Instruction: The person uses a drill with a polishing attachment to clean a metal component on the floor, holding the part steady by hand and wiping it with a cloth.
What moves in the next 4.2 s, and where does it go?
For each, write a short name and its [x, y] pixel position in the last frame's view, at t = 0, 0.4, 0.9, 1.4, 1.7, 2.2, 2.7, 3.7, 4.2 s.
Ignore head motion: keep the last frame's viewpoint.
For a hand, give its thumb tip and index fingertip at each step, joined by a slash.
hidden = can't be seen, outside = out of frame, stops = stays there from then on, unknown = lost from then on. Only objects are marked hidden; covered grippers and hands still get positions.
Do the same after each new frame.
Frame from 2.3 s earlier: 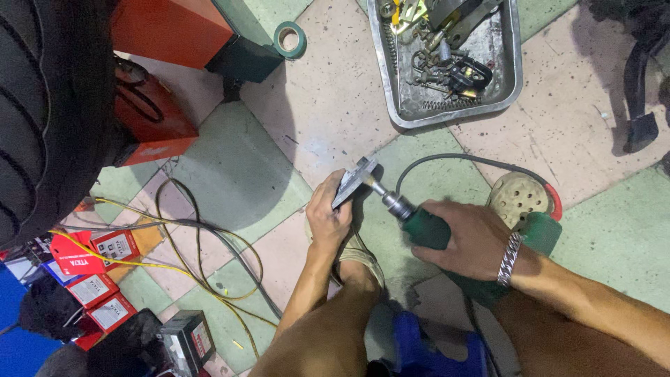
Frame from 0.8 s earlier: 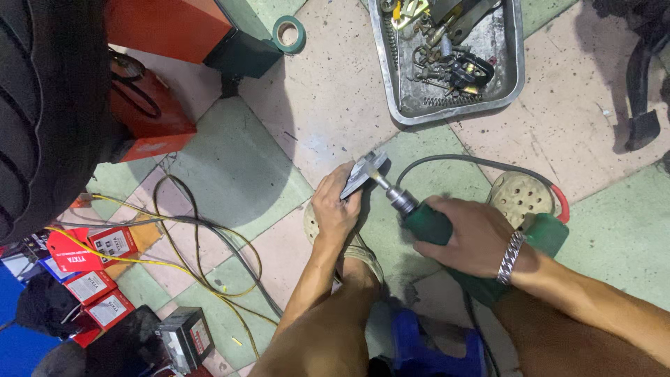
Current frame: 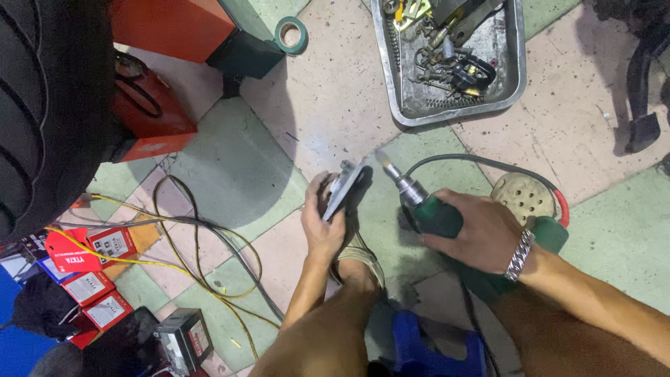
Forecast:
green corded drill with brush attachment: [452, 230] [439, 239] [433, 255] [436, 249] [436, 253] [434, 256] [436, 251] [438, 243] [440, 243]
round silver metal brake plate: [344, 188] [339, 195] [344, 194] [348, 195] [345, 194] [347, 193] [350, 193] [347, 197] [353, 201]
left hand: [337, 203]/[325, 174] [334, 210]/[328, 191] [336, 209]/[334, 188] [340, 211]/[337, 190] [339, 210]/[335, 188] [341, 212]/[337, 188] [343, 207]/[339, 188] [336, 215]/[336, 194] [342, 218]/[341, 196]
right hand: [418, 241]/[426, 206] [408, 256]/[408, 213] [409, 277]/[405, 222] [416, 269]/[418, 230] [411, 271]/[411, 231] [407, 278]/[407, 236] [404, 269]/[409, 233] [405, 263]/[398, 207] [414, 259]/[402, 208]

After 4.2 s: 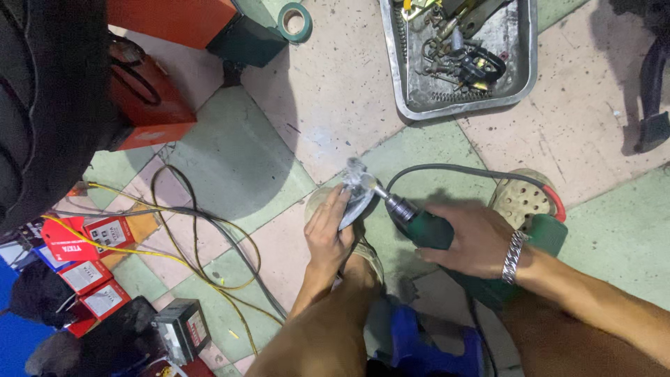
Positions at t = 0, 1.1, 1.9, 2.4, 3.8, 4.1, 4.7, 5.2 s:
green corded drill with brush attachment: [445, 240] [464, 221] [456, 235] [452, 236] [443, 240] [447, 239] [451, 232] [452, 234]
round silver metal brake plate: [356, 196] [370, 163] stops
left hand: [344, 212]/[345, 190] [381, 207]/[354, 159] [364, 185]/[360, 162] [365, 186]/[361, 165] [363, 182]/[362, 164] [363, 186]/[360, 165] stops
right hand: [418, 256]/[406, 204] [432, 228]/[437, 205] [428, 246]/[434, 213] [420, 249]/[424, 206] [415, 254]/[419, 215] [417, 255]/[423, 213] [423, 245]/[433, 209] [421, 245]/[429, 195]

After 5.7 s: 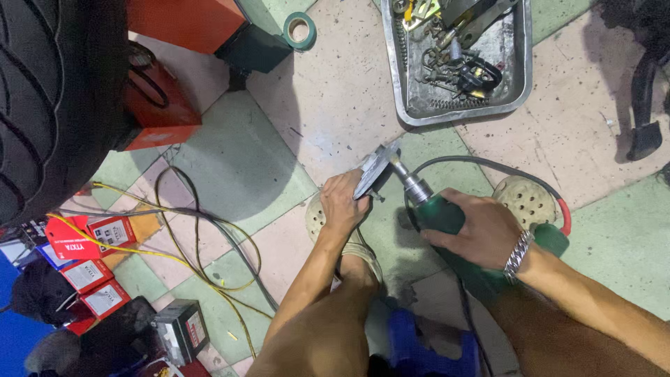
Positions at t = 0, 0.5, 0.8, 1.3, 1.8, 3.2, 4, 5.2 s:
green corded drill with brush attachment: [453, 228] [452, 239] [450, 236] [449, 237] [449, 237] [453, 234] [470, 236] [474, 242]
round silver metal brake plate: [375, 170] [379, 161] [379, 161] [379, 161] [381, 160] [383, 161] [387, 178] [391, 184]
right hand: [422, 237]/[430, 206] [421, 251]/[429, 208] [419, 248]/[431, 198] [421, 249]/[430, 203] [418, 249]/[426, 203] [423, 246]/[430, 209] [431, 245]/[447, 210] [440, 246]/[450, 224]

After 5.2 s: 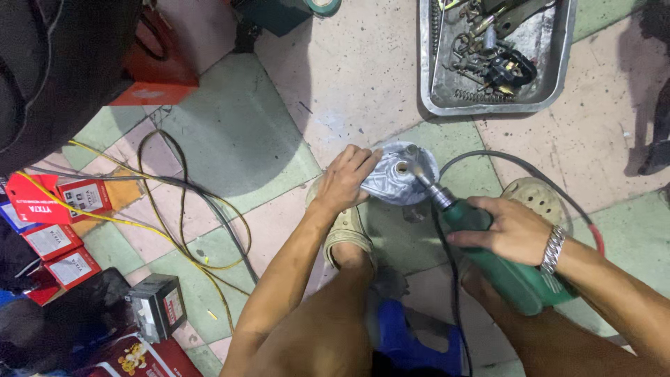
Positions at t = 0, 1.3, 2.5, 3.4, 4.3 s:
green corded drill with brush attachment: [482, 239] [459, 239] [458, 243] [460, 245] [463, 246]
round silver metal brake plate: [400, 173] [376, 168] [370, 169] [371, 178] [370, 179]
left hand: [368, 181]/[380, 150] [367, 148]/[365, 121] [359, 150]/[361, 121] [363, 164]/[365, 130] [356, 165]/[360, 130]
right hand: [448, 240]/[457, 218] [425, 248]/[434, 207] [428, 253]/[430, 206] [435, 257]/[443, 222] [439, 257]/[447, 219]

